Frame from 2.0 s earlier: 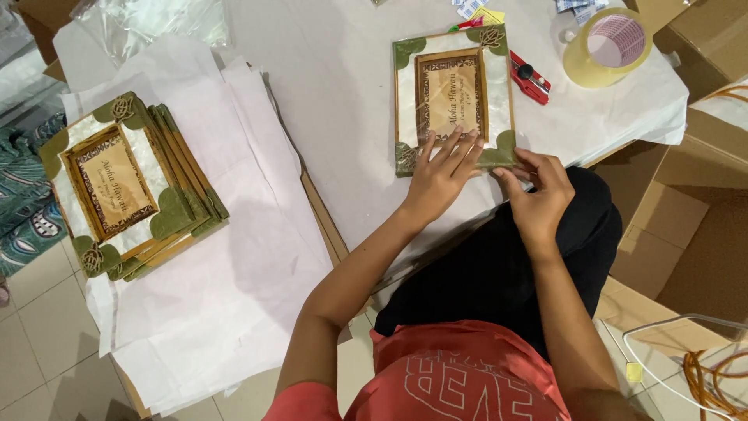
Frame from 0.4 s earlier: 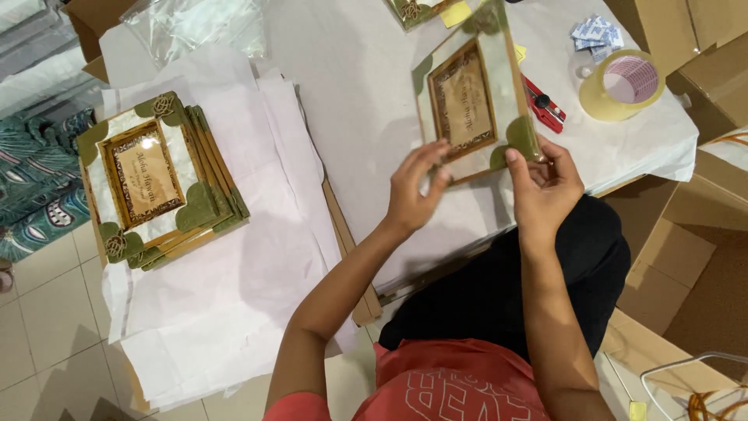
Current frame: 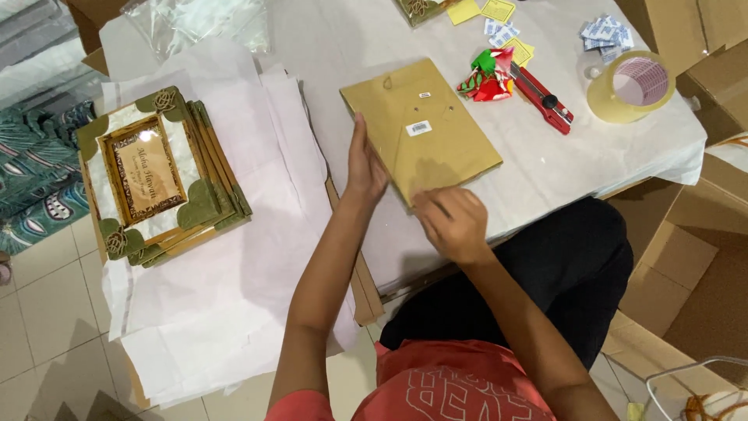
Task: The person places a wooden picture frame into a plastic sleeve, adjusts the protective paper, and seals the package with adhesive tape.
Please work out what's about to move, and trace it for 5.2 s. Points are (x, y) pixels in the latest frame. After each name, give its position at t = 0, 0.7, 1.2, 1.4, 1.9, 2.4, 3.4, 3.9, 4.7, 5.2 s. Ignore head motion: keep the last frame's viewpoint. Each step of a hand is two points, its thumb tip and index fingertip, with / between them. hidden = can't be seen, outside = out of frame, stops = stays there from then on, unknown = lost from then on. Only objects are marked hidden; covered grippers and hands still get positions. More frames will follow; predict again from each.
wooden picture frame with green corners in a clear sleeve: (421, 131) (419, 132) (415, 122) (414, 122) (412, 122) (413, 123) (409, 124) stops
blue and white silica gel packet: (504, 35) (504, 35) (504, 35) (504, 35) (504, 35) (508, 37) (521, 43) (433, 189) (425, 169) (418, 165)
left hand: (357, 109)/(384, 104) (376, 129)/(340, 111) (419, 196)/(424, 154) (427, 193)/(430, 167) (423, 186)/(432, 169) (421, 187)/(429, 173) (420, 186)/(426, 175) (421, 187)/(428, 170) (424, 188)/(428, 173) (423, 190)/(427, 178)
right hand: (413, 202)/(416, 204) (425, 198)/(417, 192) (432, 184)/(426, 182) (434, 184)/(426, 187) (468, 164)/(460, 155) (509, 39)/(526, 18) (539, 43)/(542, 45) (448, 185)/(457, 181) (445, 185)/(442, 167) (440, 188)/(439, 168)

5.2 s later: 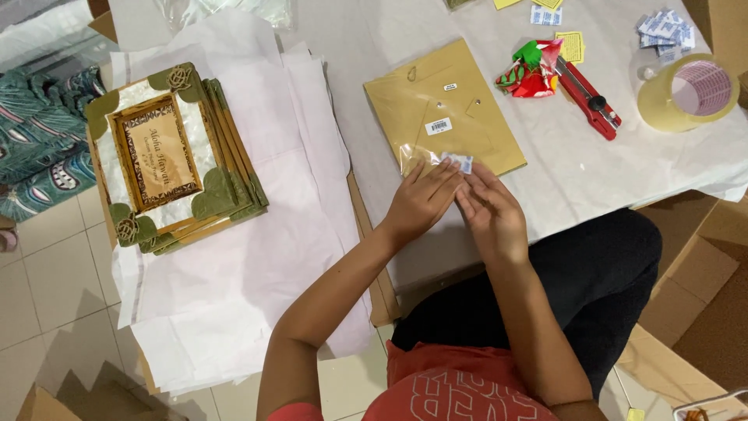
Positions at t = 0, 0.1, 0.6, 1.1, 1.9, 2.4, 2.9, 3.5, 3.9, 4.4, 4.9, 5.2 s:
wooden picture frame with green corners in a clear sleeve: (444, 117) (444, 117) (446, 118) (445, 125) (525, 156) (514, 145) (508, 142) (519, 114) (519, 113) (497, 136) (479, 167) (457, 145)
blue and white silica gel packet: (457, 163) (464, 170) (450, 158) (448, 151) (517, 171) (499, 182) (456, 199) (472, 187) (482, 196) (443, 205) (421, 202) (401, 155)
left hand: (458, 188)/(464, 177) (459, 190)/(465, 181) (467, 196)/(470, 181) (404, 145)/(400, 135) (409, 139)/(413, 124) (415, 141)/(425, 137) (411, 140)/(420, 137) (425, 145)/(438, 129) (424, 147)/(443, 133) (399, 138)/(423, 135) (421, 152)/(423, 126) (461, 186)/(463, 163)
right hand: (479, 189)/(476, 165) (481, 192)/(480, 168) (477, 170)/(472, 160) (476, 171)/(477, 161) (577, 170)/(573, 163) (561, 140)/(543, 143) (549, 144)/(534, 143) (570, 108)/(554, 90) (574, 105)/(565, 87) (559, 117)/(562, 129) (550, 169)/(544, 173) (520, 178)/(516, 177)

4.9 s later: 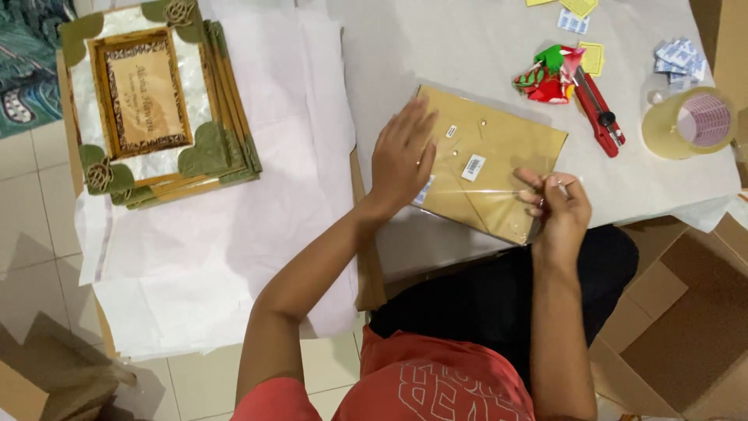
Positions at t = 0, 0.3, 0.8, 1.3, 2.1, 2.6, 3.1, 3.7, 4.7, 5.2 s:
wooden picture frame with green corners in a clear sleeve: (485, 164) (465, 138) (455, 110) (456, 110) (459, 111) (457, 111) (459, 112) (458, 113) stops
blue and white silica gel packet: (422, 191) (406, 140) (399, 100) stops
small yellow printed card: (590, 58) (590, 58) (590, 58) (590, 58) (598, 54) (580, 88) (598, 94) (603, 101) (490, 166) (482, 150)
red utility knife: (597, 112) (597, 112) (597, 112) (652, 90) (712, 116) stops
left hand: (430, 140)/(436, 113) (462, 181)/(468, 158) (468, 191)/(474, 150) (466, 191)/(474, 153) (467, 187)/(476, 151) (460, 181)/(476, 157) (462, 181)/(477, 158) (460, 184)/(476, 158) (466, 182)/(472, 173) (465, 182)/(473, 172)
right hand: (552, 176)/(546, 180) (522, 181)/(517, 179) (563, 147)/(552, 147) (603, 114)/(616, 97) (572, 96)/(576, 68) (575, 103)/(576, 96) (619, 110)/(617, 93) (617, 121)/(611, 107) (494, 200)/(504, 175) (502, 174)/(493, 153)

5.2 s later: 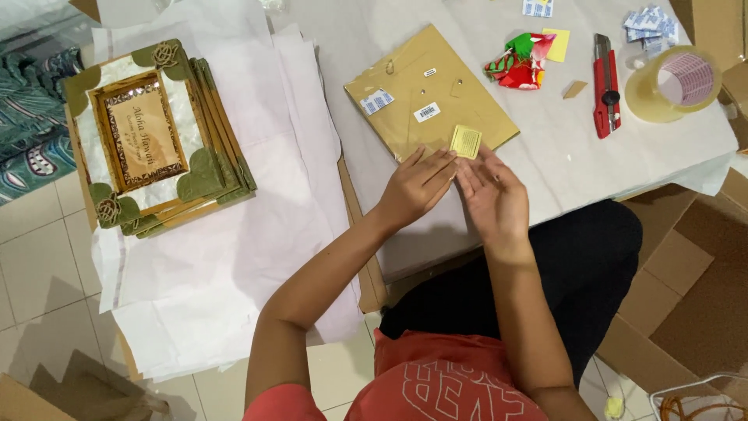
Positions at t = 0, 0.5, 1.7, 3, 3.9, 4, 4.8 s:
wooden picture frame with green corners in a clear sleeve: (431, 108) (435, 113) (555, 90) (562, 105) (558, 118) (558, 125) (508, 134)
blue and white silica gel packet: (376, 102) (376, 102) (562, 153) (561, 159) (550, 189) (548, 194) (431, 179)
small yellow printed card: (465, 141) (458, 128) (560, 92) hidden (540, 146) (539, 153) (487, 136)
left hand: (453, 176)/(459, 164) (457, 180)/(462, 172) (446, 172)/(460, 165) (449, 174)/(460, 170) (449, 175)/(461, 171) (449, 174)/(459, 171) (411, 125)/(418, 121)
right hand: (488, 163)/(478, 144) (477, 145)/(468, 131) (571, 79)/(594, 105) (590, 111)/(593, 104) (590, 119)/(600, 119) (590, 126)/(595, 119) (578, 125)/(559, 119)

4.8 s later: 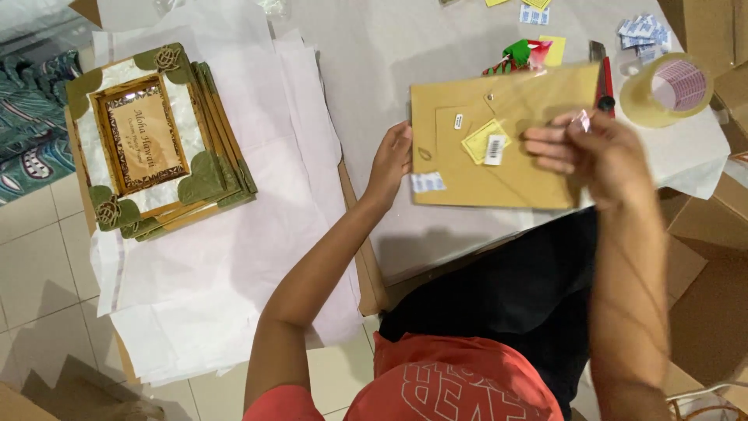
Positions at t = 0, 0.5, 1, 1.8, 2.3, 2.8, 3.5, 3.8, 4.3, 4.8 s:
wooden picture frame with green corners in a clear sleeve: (503, 138) (485, 167) (488, 165) (478, 153) (472, 157) (473, 158) (499, 146) (537, 121) (488, 147) (456, 169)
blue and white silica gel packet: (428, 182) (411, 181) (412, 181) (414, 176) (406, 183) (403, 182) (416, 170) hidden hidden hidden
small yellow printed card: (483, 140) (469, 167) (464, 163) (459, 151) (454, 157) (453, 157) (459, 142) hidden hidden hidden
left hand: (408, 130)/(415, 125) (416, 141)/(420, 121) (416, 140)/(421, 121) (412, 141)/(407, 114) (421, 140)/(411, 118) (420, 139)/(413, 118) (509, 208)/(532, 155) (483, 163)/(499, 129) (458, 108)/(459, 101) (419, 97)/(420, 94)
right hand: (571, 130)/(552, 124) (564, 181)/(511, 161) (543, 185)/(518, 159) (545, 171)/(551, 175) (544, 160)/(548, 159) (544, 168)/(560, 160) (551, 171)/(552, 165) (587, 150)/(620, 122) (556, 109)/(580, 92) (513, 118)/(519, 106)

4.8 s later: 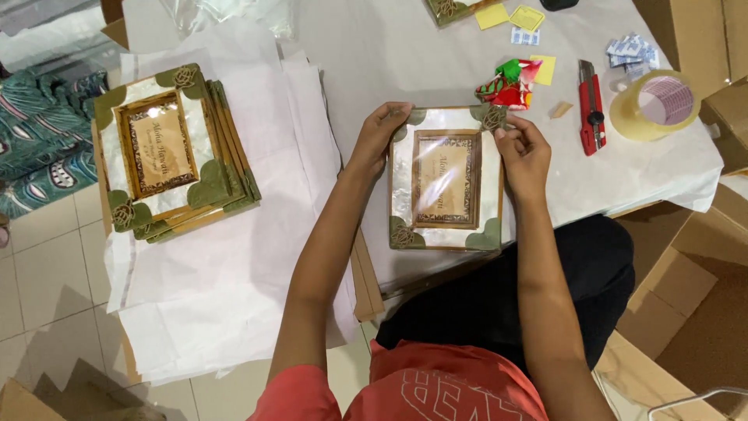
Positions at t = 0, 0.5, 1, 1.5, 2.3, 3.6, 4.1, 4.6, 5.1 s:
wooden picture frame with green corners in a clear sleeve: (446, 178) (445, 176) (442, 176) (439, 175) (434, 173) (475, 53) (476, 15) (480, 14) (480, 39)
left hand: (409, 109)/(411, 107) (403, 106)/(405, 108) (404, 101)/(404, 110) (405, 105)/(400, 107) (401, 103)/(397, 104) (455, 5)/(455, 7) outside outside outside
right hand: (501, 130)/(507, 118) (498, 128)/(502, 118) (496, 128)/(503, 118) (489, 128)/(498, 115) (469, 107)/(477, 93) outside outside outside outside

